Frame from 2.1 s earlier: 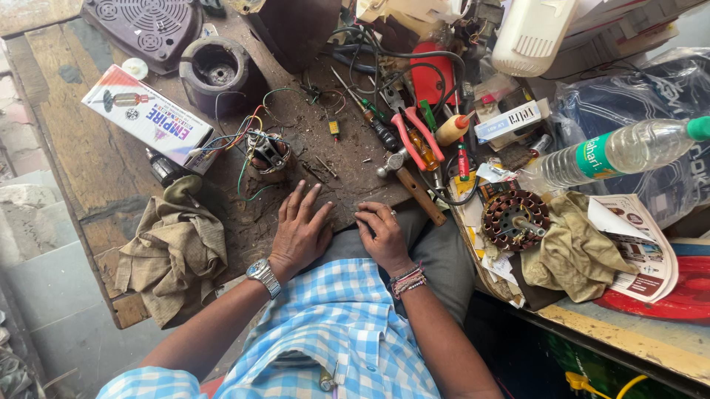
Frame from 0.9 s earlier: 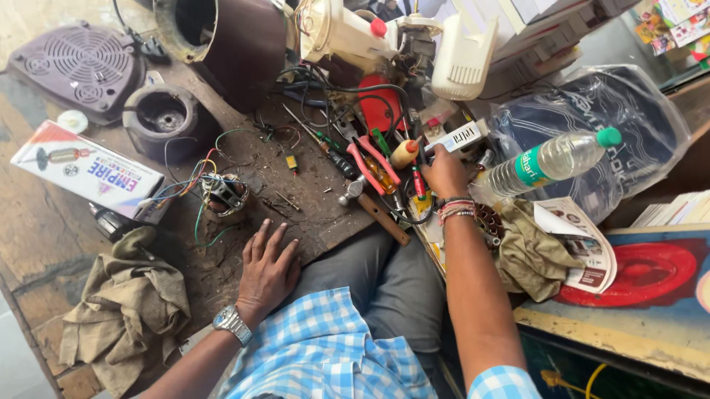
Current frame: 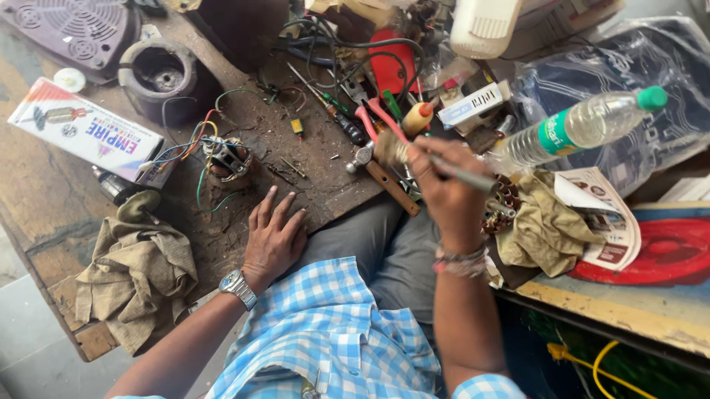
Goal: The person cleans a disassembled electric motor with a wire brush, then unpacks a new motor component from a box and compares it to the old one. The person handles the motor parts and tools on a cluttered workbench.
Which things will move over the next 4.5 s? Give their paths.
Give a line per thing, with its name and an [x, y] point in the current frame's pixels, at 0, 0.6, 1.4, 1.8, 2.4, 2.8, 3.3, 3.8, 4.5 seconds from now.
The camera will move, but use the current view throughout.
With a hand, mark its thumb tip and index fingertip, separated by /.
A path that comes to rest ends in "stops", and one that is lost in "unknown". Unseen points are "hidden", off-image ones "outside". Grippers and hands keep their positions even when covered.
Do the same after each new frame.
grey-handled brush: [433, 162] [357, 199] [383, 209] [380, 210] [375, 208] stops
large dark purple mixer housing: [238, 24] [238, 24] [238, 24] [238, 24] outside [189, 5] outside [207, 17] [207, 17]
small yellow component with wire leads: [296, 126] [296, 126] [297, 120] [289, 92] [272, 33] [265, 61] [289, 109] stops
left hand: [302, 231]/[303, 212] [303, 230]/[303, 210] [323, 140]/[310, 121] [319, 132]/[310, 124] [265, 33]/[266, 34] [271, 63]/[271, 53] [256, 43]/[251, 41] [253, 72]/[251, 71] [263, 47]/[261, 40]
right hand: [415, 150]/[421, 142] [342, 188]/[345, 182] [358, 196]/[354, 185] [355, 197]/[352, 187] stops

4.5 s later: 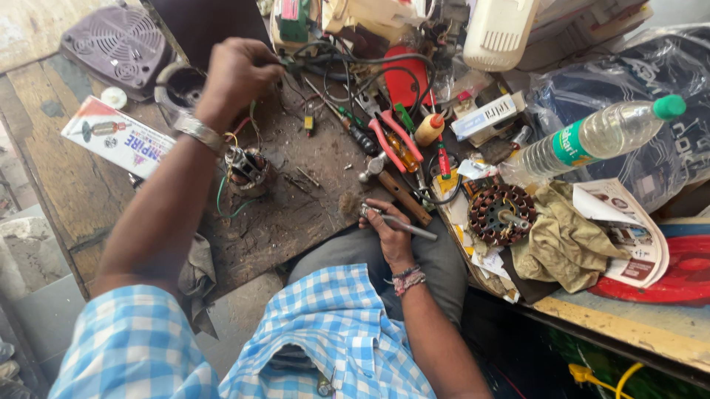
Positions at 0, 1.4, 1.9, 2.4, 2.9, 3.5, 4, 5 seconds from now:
grey-handled brush: [389, 219] [390, 217] [389, 217] [389, 218] [390, 218] [390, 218] [389, 217] [313, 164]
left hand: [285, 65]/[282, 59] [302, 183]/[310, 169] [321, 189]/[312, 187] [323, 188]/[320, 189] [292, 205]/[293, 183] [307, 180]/[299, 183] [323, 174]/[308, 178] [245, 195]/[220, 187]
right hand: [367, 208]/[364, 196] [368, 204]/[365, 195] [368, 204]/[364, 194] [368, 206]/[365, 196] [369, 207]/[366, 197] [368, 206]/[365, 196] [369, 206]/[365, 196] [323, 189]/[316, 179]

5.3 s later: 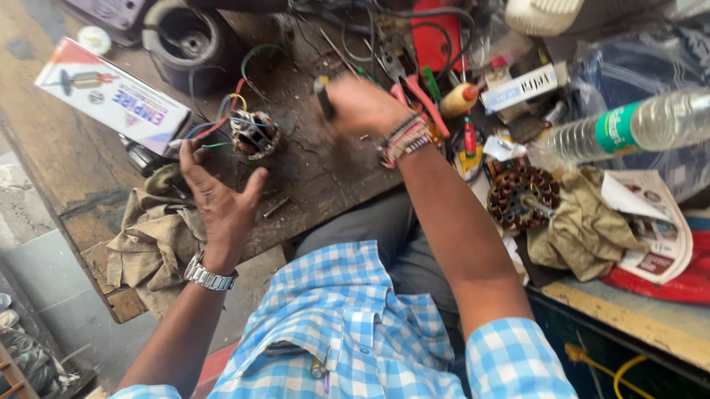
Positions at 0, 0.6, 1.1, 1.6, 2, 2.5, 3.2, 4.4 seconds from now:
grey-handled brush: [327, 114] [307, 108] [319, 79] [372, 97] [372, 100] [397, 107] [334, 131] [332, 131]
electric motor with coloured wires: [254, 135] [255, 134] [265, 118] [304, 118] [302, 116] [294, 99] [285, 85] [289, 83]
left hand: [263, 172]/[185, 142] [280, 148]/[183, 101] [300, 144]/[206, 71] [323, 151]/[276, 64] [325, 148]/[275, 62] [320, 125]/[267, 49] [312, 98]/[272, 47] [305, 84]/[269, 41]
right hand: [336, 136]/[331, 119] [295, 126]/[292, 115] [297, 76]/[296, 58] [351, 83]/[357, 74] [352, 87]/[359, 75] [379, 101]/[388, 88] [334, 122]/[334, 108] [318, 130]/[317, 114]

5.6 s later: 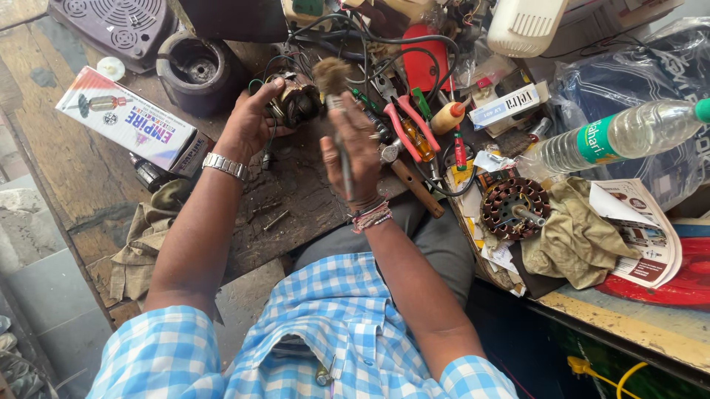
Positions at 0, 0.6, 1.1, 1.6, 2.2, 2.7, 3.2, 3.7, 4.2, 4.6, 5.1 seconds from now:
grey-handled brush: [341, 127] [315, 139] [313, 153] [345, 153] [324, 154] [315, 151] [367, 111] [383, 139] [370, 117] [355, 114] [325, 78]
electric motor with coloured wires: [293, 102] [296, 101] [295, 105] [295, 105] [291, 99] [291, 100] [291, 104] [308, 135] [310, 134] [308, 130] [307, 129]
left hand: [284, 71]/[286, 77] [288, 74]/[286, 78] [288, 72]/[281, 76] [289, 81]/[281, 79] [288, 73]/[287, 76] [285, 67]/[291, 74] [307, 102]/[269, 66] [319, 166]/[276, 81] [317, 162]/[274, 80] [318, 160]/[274, 77] [323, 163]/[271, 73]
right hand: [322, 136]/[333, 108] [298, 137]/[296, 115] [297, 135]/[294, 118] [343, 157]/[340, 143] [316, 166]/[310, 162] [314, 167]/[307, 151] [358, 118]/[361, 101] [359, 131]/[363, 127] [357, 114]/[360, 108] [341, 106]/[340, 94] [311, 82]/[312, 66]

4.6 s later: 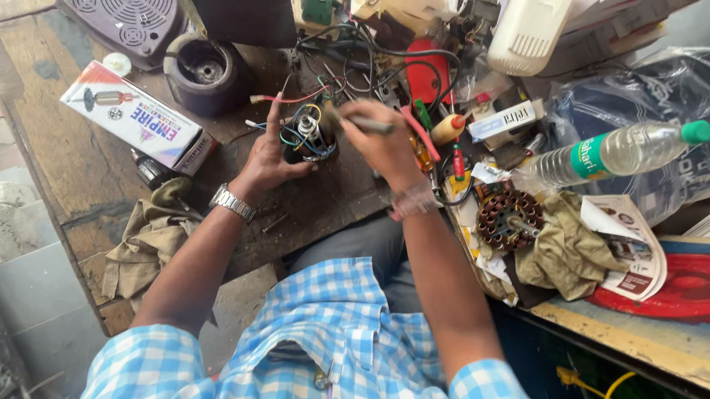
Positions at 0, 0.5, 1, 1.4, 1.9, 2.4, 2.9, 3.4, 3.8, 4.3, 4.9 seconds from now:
grey-handled brush: [357, 122] [330, 86] [329, 118] [280, 206] [284, 196] [291, 201] [390, 132] [366, 82] [330, 101] [347, 90] [354, 96]
electric motor with coloured wires: [311, 135] [310, 135] [306, 139] [310, 140] [310, 140] [310, 140] [311, 140] [316, 167] [315, 163] stops
left hand: [317, 166]/[278, 82] [323, 169]/[276, 78] [295, 159]/[262, 76] [236, 106]/[241, 66] [237, 92]/[245, 80] [219, 105]/[227, 96] [321, 161]/[273, 133] [328, 191]/[287, 131] [327, 190]/[271, 128] [325, 190]/[269, 126] [325, 186]/[272, 119]
right hand: [344, 113]/[344, 103] [316, 89]/[318, 73] [316, 119]/[324, 96] [280, 215]/[267, 196] [278, 212]/[269, 199] [281, 206]/[274, 193] [377, 138]/[386, 116] [347, 89]/[351, 83] [314, 106]/[321, 100] [333, 103]/[340, 95] [346, 102]/[354, 94]

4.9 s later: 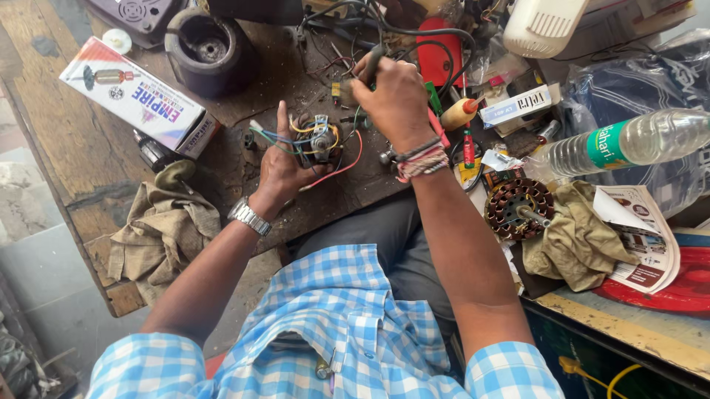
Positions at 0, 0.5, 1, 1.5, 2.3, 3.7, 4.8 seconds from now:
grey-handled brush: [362, 78] [361, 83] [325, 90] [386, 76] [363, 96] [350, 98] [404, 125]
electric motor with coloured wires: [317, 143] [320, 128] [316, 129] [322, 115] stops
left hand: [330, 171]/[277, 101] [332, 156]/[275, 87] [329, 155]/[278, 86] [334, 137]/[279, 76] [342, 133]/[280, 66] [340, 131]/[279, 68] [336, 134]/[283, 77]
right hand: [353, 84]/[362, 75] [347, 90]/[351, 79] [311, 96]/[318, 84] [373, 79]/[379, 60] [360, 97]/[366, 89] [347, 102]/[354, 89] [398, 128]/[403, 113]

